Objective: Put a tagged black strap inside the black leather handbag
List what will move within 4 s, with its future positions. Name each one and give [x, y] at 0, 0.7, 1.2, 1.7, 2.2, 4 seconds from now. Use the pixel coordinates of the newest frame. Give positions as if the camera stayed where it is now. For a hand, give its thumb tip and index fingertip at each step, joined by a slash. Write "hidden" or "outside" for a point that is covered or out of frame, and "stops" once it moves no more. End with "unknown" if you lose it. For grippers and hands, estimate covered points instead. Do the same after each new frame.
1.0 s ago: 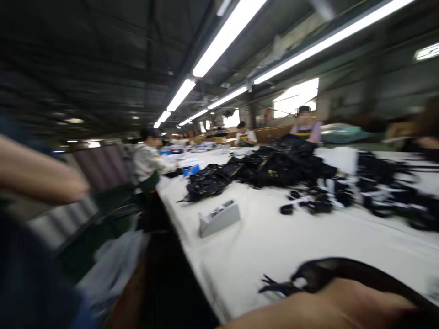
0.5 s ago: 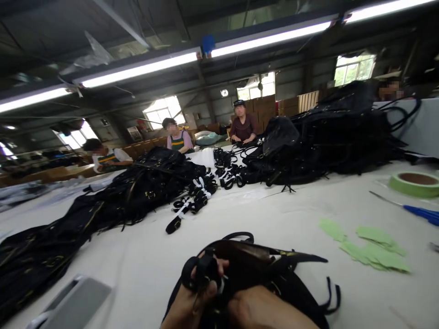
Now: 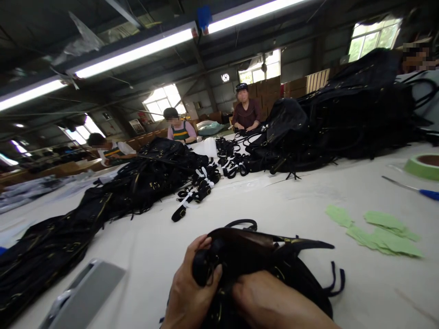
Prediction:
coiled black strap with tag: [207, 262] [193, 280] [217, 284] [224, 265] hidden hidden
left hand: [217, 262]/[205, 238] [201, 270]/[195, 275] [226, 300]/[229, 267] [218, 280]/[224, 262] [228, 273]/[229, 275] unknown
right hand: [243, 305]/[237, 308] [244, 308]/[241, 313] [244, 311]/[243, 311] [251, 311]/[244, 315] [243, 307]/[241, 309] [240, 303]/[242, 308]

